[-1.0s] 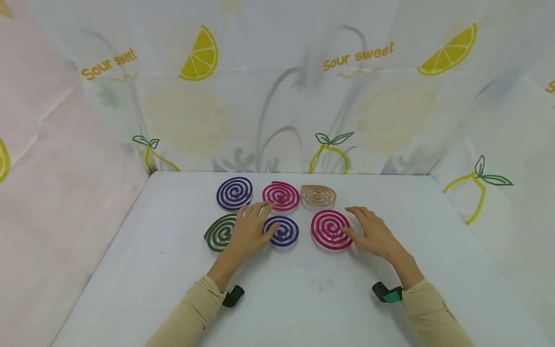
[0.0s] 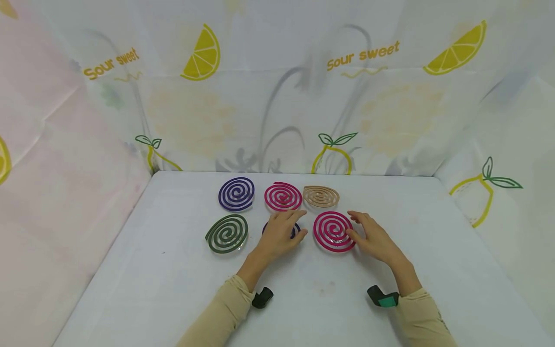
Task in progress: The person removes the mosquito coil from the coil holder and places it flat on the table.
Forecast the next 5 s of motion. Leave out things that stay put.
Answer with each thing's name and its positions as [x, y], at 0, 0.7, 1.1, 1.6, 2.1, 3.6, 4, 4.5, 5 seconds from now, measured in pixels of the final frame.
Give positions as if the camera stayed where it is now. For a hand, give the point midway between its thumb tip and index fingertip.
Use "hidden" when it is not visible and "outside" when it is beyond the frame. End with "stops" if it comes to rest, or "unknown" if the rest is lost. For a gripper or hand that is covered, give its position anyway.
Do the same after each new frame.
pink mosquito coil: [334, 231] [334, 231] [334, 231] [334, 231] [335, 231] [338, 229] [341, 229] [346, 227] [350, 227]
left hand: [302, 222] [307, 219] [310, 217] [311, 220] [312, 222] [317, 220] [319, 219] [324, 218] [328, 219]
right hand: [344, 224] [345, 223] [345, 224] [344, 224] [344, 224] [348, 221] [351, 220] [355, 219] [359, 217]

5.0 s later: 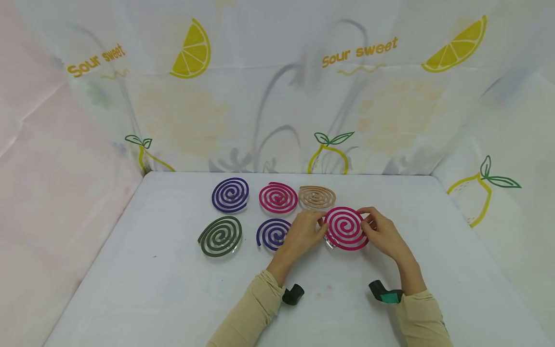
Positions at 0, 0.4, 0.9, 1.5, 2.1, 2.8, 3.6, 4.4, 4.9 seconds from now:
pink mosquito coil: [346, 228] [349, 228] [351, 228] [354, 229] [356, 229] [358, 231] stops
left hand: [324, 220] [326, 220] [329, 222] [331, 223] [333, 224] [335, 226] stops
right hand: [356, 218] [358, 217] [361, 218] [364, 218] [366, 219] [367, 220] [367, 223] stops

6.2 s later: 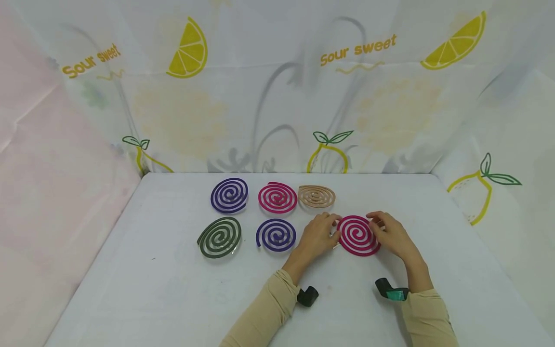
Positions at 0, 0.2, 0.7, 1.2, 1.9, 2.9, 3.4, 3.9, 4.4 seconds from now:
left hand: [337, 227] [337, 224] [333, 219] [330, 217] [312, 215] [282, 211] [267, 209] [262, 212] [262, 217]
right hand: [365, 220] [362, 220] [356, 221] [347, 220] [332, 223] [312, 227] [303, 228] [295, 229] [292, 230]

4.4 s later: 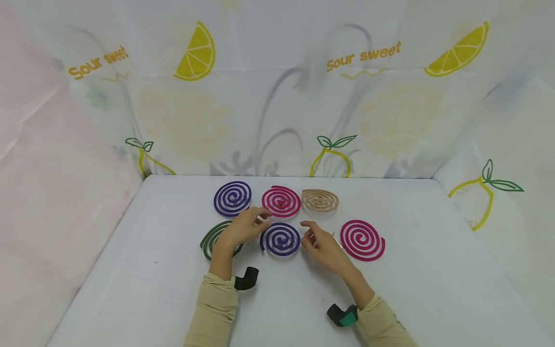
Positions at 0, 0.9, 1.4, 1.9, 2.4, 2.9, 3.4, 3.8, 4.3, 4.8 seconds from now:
purple mosquito coil: [280, 239] [280, 239] [280, 239] [281, 238] [282, 237] [287, 236] [290, 237] [293, 239] [297, 241] [303, 241]
left hand: [267, 221] [269, 226] [267, 227] [266, 225] [268, 222] [271, 222] [275, 222] [278, 224] [281, 225] [287, 225]
right hand: [297, 234] [292, 236] [291, 237] [292, 235] [294, 233] [298, 231] [301, 231] [304, 233] [308, 234] [313, 233]

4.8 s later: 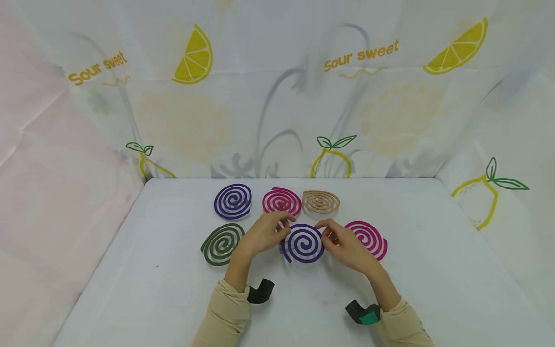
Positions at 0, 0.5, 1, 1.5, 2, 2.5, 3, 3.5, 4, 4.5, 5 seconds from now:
purple mosquito coil: [304, 243] [307, 244] [311, 245] [315, 247] [318, 248] [322, 249] [325, 252] [329, 255] [332, 260] [335, 265] [336, 267]
left hand: [287, 227] [292, 230] [295, 231] [298, 233] [302, 233] [305, 235] [309, 237] [313, 241] [316, 245] [318, 251] [319, 253]
right hand: [314, 235] [318, 238] [320, 237] [324, 239] [328, 238] [332, 239] [335, 240] [339, 244] [342, 247] [343, 252] [343, 255]

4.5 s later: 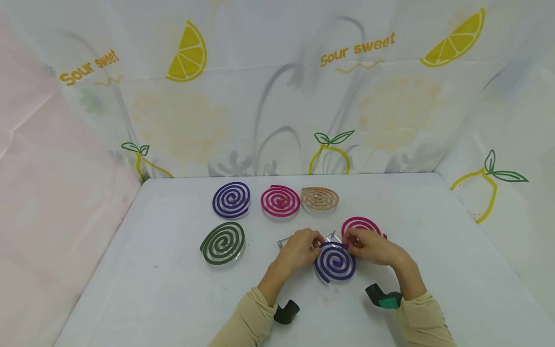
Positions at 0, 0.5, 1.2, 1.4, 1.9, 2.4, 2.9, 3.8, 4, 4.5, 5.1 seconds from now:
left hand: [318, 248] [318, 250] [320, 251] [320, 251] [320, 251] [321, 251] [323, 250] [306, 235] [294, 234] [270, 231] [235, 225]
right hand: [343, 248] [343, 251] [342, 254] [341, 255] [342, 252] [346, 236] [342, 234] [315, 238] [309, 241] [294, 246] [270, 248]

